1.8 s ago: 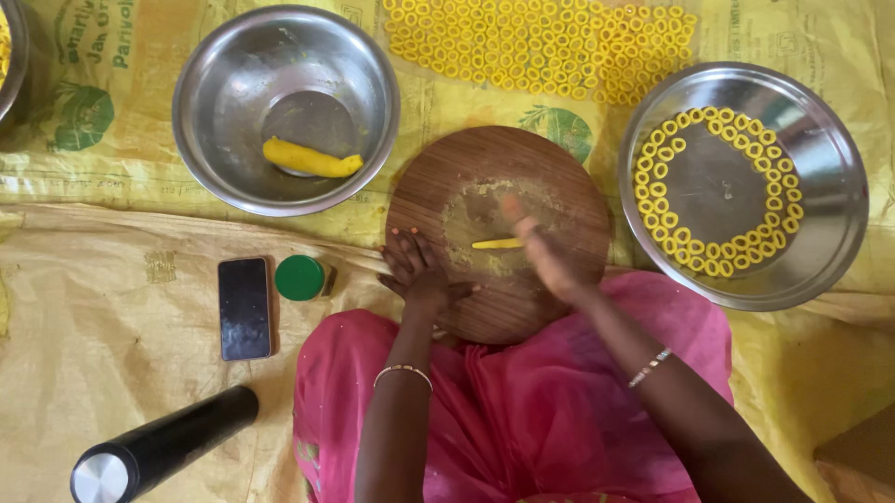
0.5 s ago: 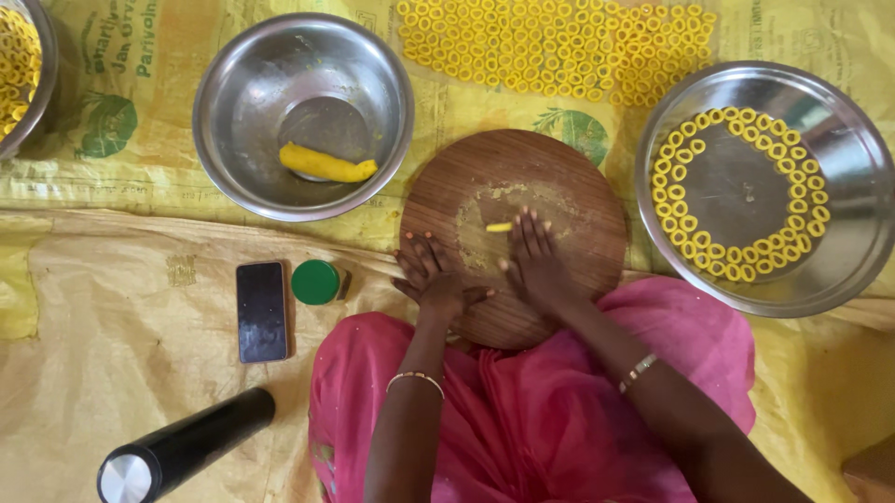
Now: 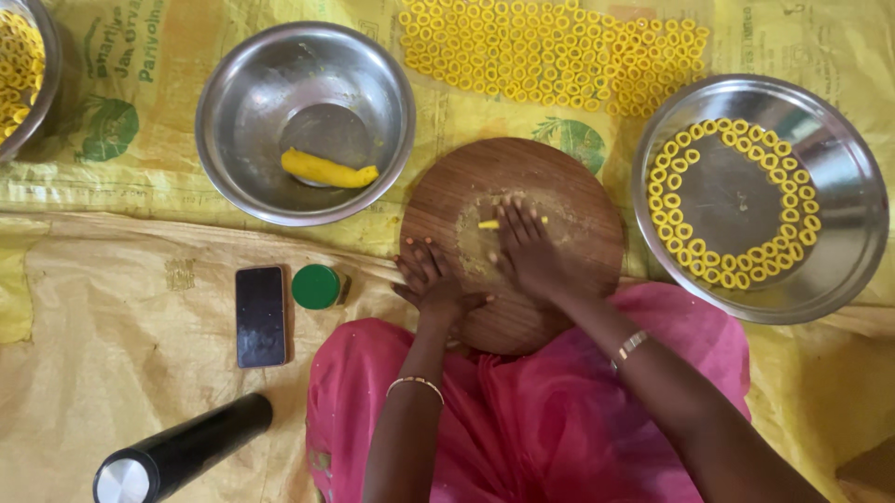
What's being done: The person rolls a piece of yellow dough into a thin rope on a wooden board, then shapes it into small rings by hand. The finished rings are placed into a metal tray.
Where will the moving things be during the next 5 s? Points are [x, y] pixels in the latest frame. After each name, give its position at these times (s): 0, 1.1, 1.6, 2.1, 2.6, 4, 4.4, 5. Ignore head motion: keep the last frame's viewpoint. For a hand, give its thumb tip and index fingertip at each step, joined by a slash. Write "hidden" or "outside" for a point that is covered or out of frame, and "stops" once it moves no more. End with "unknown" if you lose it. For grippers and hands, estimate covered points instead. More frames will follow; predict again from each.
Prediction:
thin yellow dough rope: [512, 222] [506, 226] [498, 222] [491, 204] [499, 235] [493, 218] [510, 235] [523, 234]
right hand: [483, 250]/[496, 200] [471, 260]/[481, 214] [457, 253]/[459, 208] [433, 216]/[434, 171] [462, 280]/[454, 242] [468, 216]/[479, 172] [509, 258]/[515, 214] [528, 263]/[542, 211]

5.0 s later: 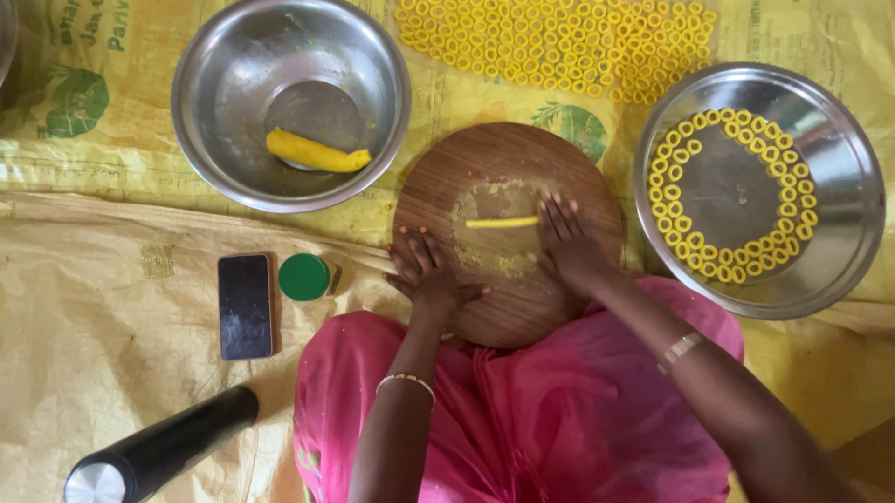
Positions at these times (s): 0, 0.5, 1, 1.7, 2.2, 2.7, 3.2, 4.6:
thin yellow dough rope: [517, 222] [515, 188] [528, 227] [518, 227] [512, 186] [518, 233] [505, 193] [504, 210]
right hand: [523, 252]/[538, 199] [506, 178]/[523, 129] [528, 258]/[532, 212] [506, 264]/[510, 215] [464, 167]/[476, 120] [486, 267]/[484, 224] [436, 182]/[436, 135] [479, 217]/[481, 172]

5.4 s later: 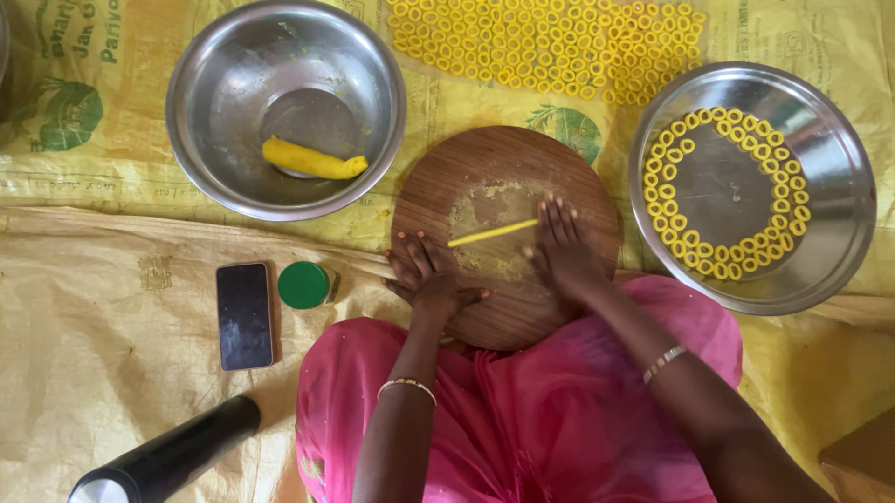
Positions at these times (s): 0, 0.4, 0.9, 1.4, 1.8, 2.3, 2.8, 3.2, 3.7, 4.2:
thin yellow dough rope: [510, 228] [508, 206] [515, 221] [518, 228] [511, 224] [510, 221] [511, 219] [521, 215] [520, 200] [519, 204]
right hand: [519, 243]/[539, 194] [509, 206]/[533, 154] [513, 240]/[532, 187] [518, 260]/[538, 204] [491, 258]/[499, 204] [567, 199]/[557, 186] [565, 199]/[555, 188] [545, 225]/[558, 184] [505, 214]/[532, 164] [490, 218]/[510, 169]

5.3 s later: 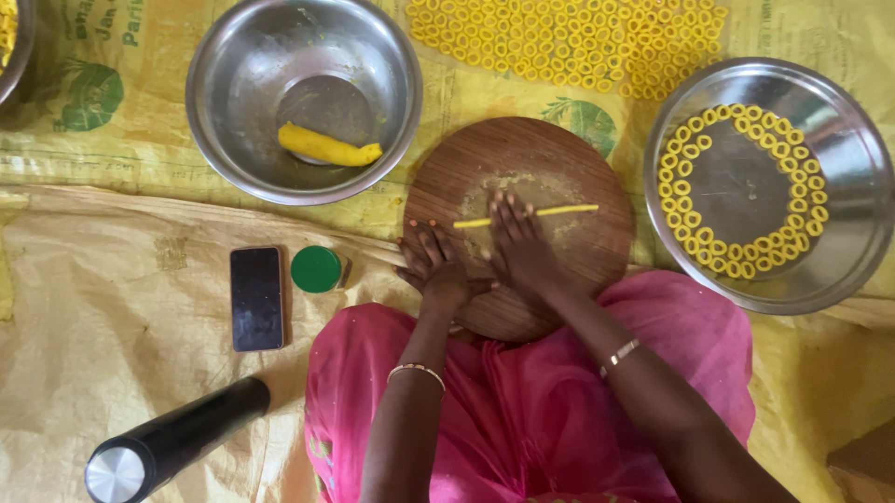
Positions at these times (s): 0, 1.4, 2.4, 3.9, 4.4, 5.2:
thin yellow dough rope: [526, 215] [517, 199] [506, 196] [509, 213] [506, 202] [515, 224]
left hand: [498, 287]/[431, 223] [414, 213]/[405, 200] [418, 213]/[412, 199] [411, 216]/[405, 203] stops
right hand: [478, 248]/[489, 198] [443, 236]/[456, 189] [426, 238]/[424, 194] [437, 269]/[442, 222] [437, 240]/[444, 195] [465, 274]/[470, 234]

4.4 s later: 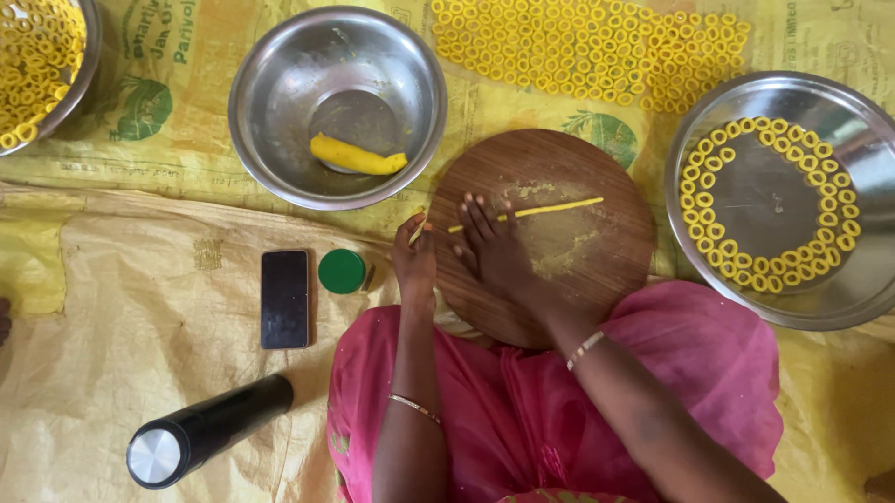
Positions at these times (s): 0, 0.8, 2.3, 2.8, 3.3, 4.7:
thin yellow dough rope: [526, 212] [535, 235] [541, 210] [546, 207] [554, 213] [566, 228]
left hand: [428, 225]/[423, 213] [432, 227]/[427, 216] [441, 229]/[439, 216] stops
right hand: [457, 248]/[465, 205] [484, 283]/[490, 243] [502, 224]/[516, 184] [512, 221]/[529, 178] [526, 232]/[543, 190] [554, 262]/[578, 217]

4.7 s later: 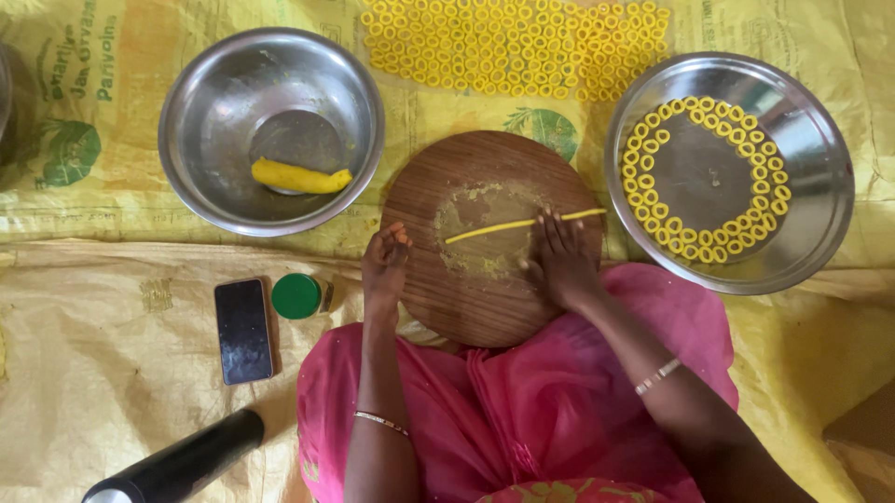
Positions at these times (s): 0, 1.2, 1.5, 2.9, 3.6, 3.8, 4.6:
thin yellow dough rope: [526, 222] [516, 219] [487, 223] [492, 231] [500, 233] [496, 207] [508, 220]
left hand: [404, 239]/[399, 226] [444, 228]/[443, 224] [410, 239]/[410, 234] [353, 231]/[352, 217] stops
right hand: [518, 258]/[536, 210] [576, 213]/[574, 185] [555, 226]/[549, 196] [507, 262]/[526, 214] [527, 262]/[545, 212] [518, 226]/[542, 177] [545, 248]/[563, 205]

